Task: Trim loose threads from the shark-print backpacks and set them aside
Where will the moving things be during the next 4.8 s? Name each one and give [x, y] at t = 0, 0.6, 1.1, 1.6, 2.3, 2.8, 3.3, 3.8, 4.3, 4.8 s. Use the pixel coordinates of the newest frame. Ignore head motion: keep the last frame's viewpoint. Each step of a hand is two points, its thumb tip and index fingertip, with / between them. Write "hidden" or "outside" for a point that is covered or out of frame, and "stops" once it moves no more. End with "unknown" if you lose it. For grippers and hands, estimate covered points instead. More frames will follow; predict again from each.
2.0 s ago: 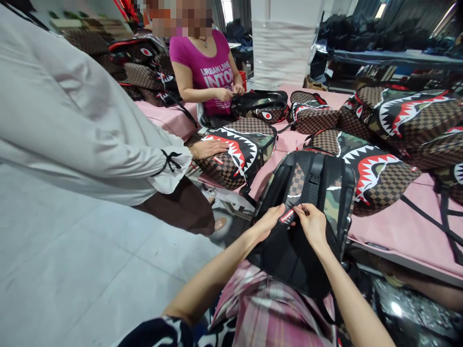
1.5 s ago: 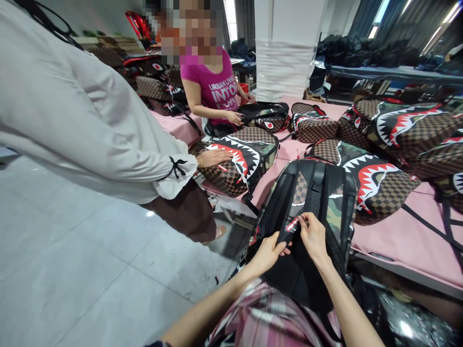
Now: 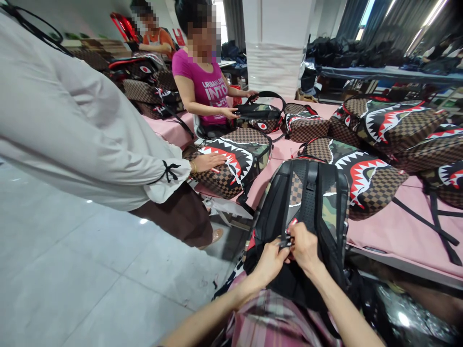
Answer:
small black thread snips: [288, 240] [279, 260] [298, 235] [290, 242] [286, 246] [297, 254] [299, 267] [322, 251] [294, 210] [346, 229]
left hand: [289, 248]/[293, 244] [286, 258]/[290, 242] [283, 255]/[288, 241] [281, 256]/[288, 240] [280, 250]/[284, 237] [280, 259]/[279, 244] [231, 248]/[230, 254] [231, 229]/[231, 224] [280, 210]/[282, 215] [280, 210]/[281, 215]
right hand: [297, 235]/[289, 231] [281, 266]/[273, 269] [299, 236]/[290, 226] [293, 246]/[285, 243] [296, 248]/[286, 246] [285, 255]/[285, 258] [286, 272]/[281, 266] [308, 244]/[304, 244] [295, 210]/[291, 212] [337, 222]/[336, 219]

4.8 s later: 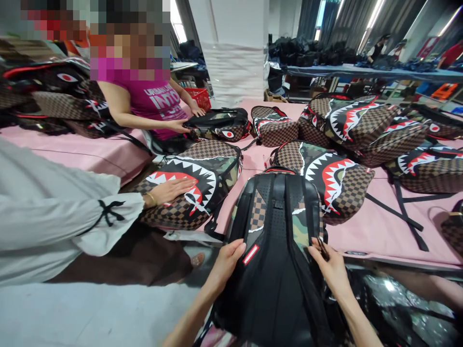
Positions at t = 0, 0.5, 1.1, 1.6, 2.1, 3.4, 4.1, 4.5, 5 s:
shark-print backpack with black padded back: [273, 255] [275, 246] [279, 243] [279, 244] [280, 236] [275, 235] [277, 248] [276, 249] [273, 243]
small black thread snips: [323, 251] [323, 238] [326, 220] [330, 222] hidden [343, 224] [344, 232] [345, 238] [344, 236]
right hand: [311, 245]/[312, 238] [308, 237]/[309, 238] [312, 224]/[312, 225] [316, 224]/[313, 226] unknown

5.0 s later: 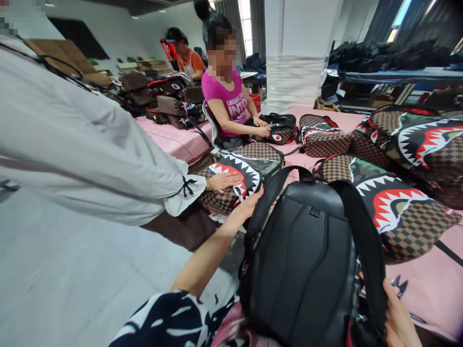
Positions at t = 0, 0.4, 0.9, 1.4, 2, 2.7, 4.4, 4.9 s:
shark-print backpack with black padded back: [304, 260] [304, 262] [300, 253] [302, 241] [320, 237] [313, 267] [312, 275] [308, 264]
small black thread snips: [398, 288] [407, 296] [413, 312] hidden hidden [361, 235] outside [323, 299]
left hand: [265, 187]/[271, 195] [267, 185]/[270, 190] [270, 184]/[271, 181] [296, 186]/[296, 179] [321, 194]/[321, 189] [323, 201]/[327, 193] unknown
right hand: [376, 281]/[368, 275] [382, 286]/[379, 284] [384, 293]/[388, 287] [307, 177]/[304, 172] [325, 169]/[327, 170] [360, 236]/[353, 234] [355, 339]/[323, 315] [316, 302]/[314, 295]

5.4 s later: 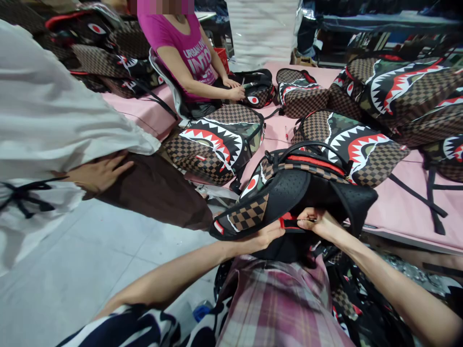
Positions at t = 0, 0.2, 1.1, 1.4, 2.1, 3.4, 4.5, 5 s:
shark-print backpack with black padded back: [295, 202] [295, 203] [308, 211] [303, 209] [300, 208] [299, 206] stops
left hand: [281, 235]/[285, 234] [286, 225]/[288, 224] [293, 220]/[292, 221] [291, 214]/[291, 216] [284, 218]/[288, 220] [289, 215]/[290, 220] unknown
right hand: [298, 224]/[300, 227] [300, 222]/[301, 224] [317, 225]/[315, 223] [313, 224]/[312, 224] [302, 220]/[303, 226] [307, 226]/[306, 221] [308, 223]/[306, 220] [302, 223]/[302, 219]

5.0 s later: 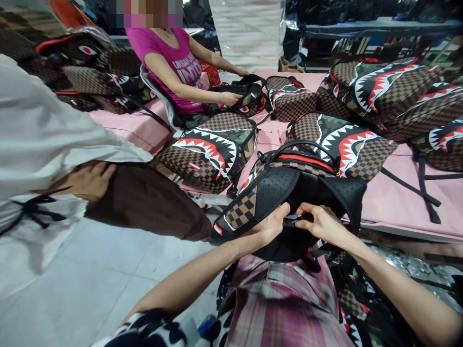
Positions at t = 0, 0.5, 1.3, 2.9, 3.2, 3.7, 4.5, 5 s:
shark-print backpack with black padded back: [293, 204] [294, 204] [284, 207] [305, 199] [301, 200] stops
left hand: [286, 210]/[288, 218] [284, 206]/[289, 207] [268, 201]/[274, 204] [299, 188]/[305, 186] [297, 191]/[308, 183] [292, 191]/[305, 180] [295, 193]/[305, 183] [301, 187]/[302, 193]
right hand: [298, 223]/[298, 218] [298, 225]/[298, 213] [285, 212]/[288, 217] [328, 194]/[327, 188] [323, 189]/[321, 192] [317, 188]/[313, 189] [323, 191]/[319, 190] [323, 196]/[320, 196]

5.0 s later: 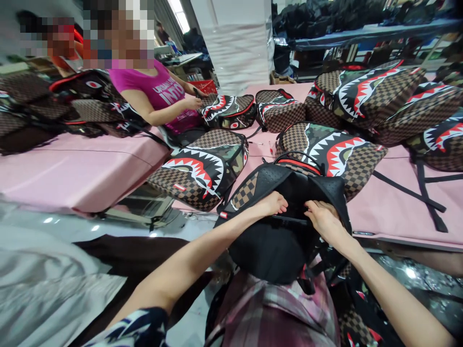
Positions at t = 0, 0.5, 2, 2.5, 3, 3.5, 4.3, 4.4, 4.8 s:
shark-print backpack with black padded back: [282, 220] [280, 225] [280, 230] [278, 230] [290, 222] [292, 220] [276, 226] [275, 226] [271, 225]
small black thread snips: hidden hidden hidden [300, 254] [312, 237] [325, 222] hidden hidden hidden
left hand: [283, 203]/[286, 209] [275, 213]/[278, 218] unknown
right hand: [307, 211]/[304, 211] [302, 218]/[300, 213] [294, 259]/[293, 257] [307, 250]/[300, 240] [314, 235]/[305, 232] [322, 221]/[315, 221] [295, 210]/[291, 212] [291, 210]/[289, 213] [282, 209]/[285, 215]

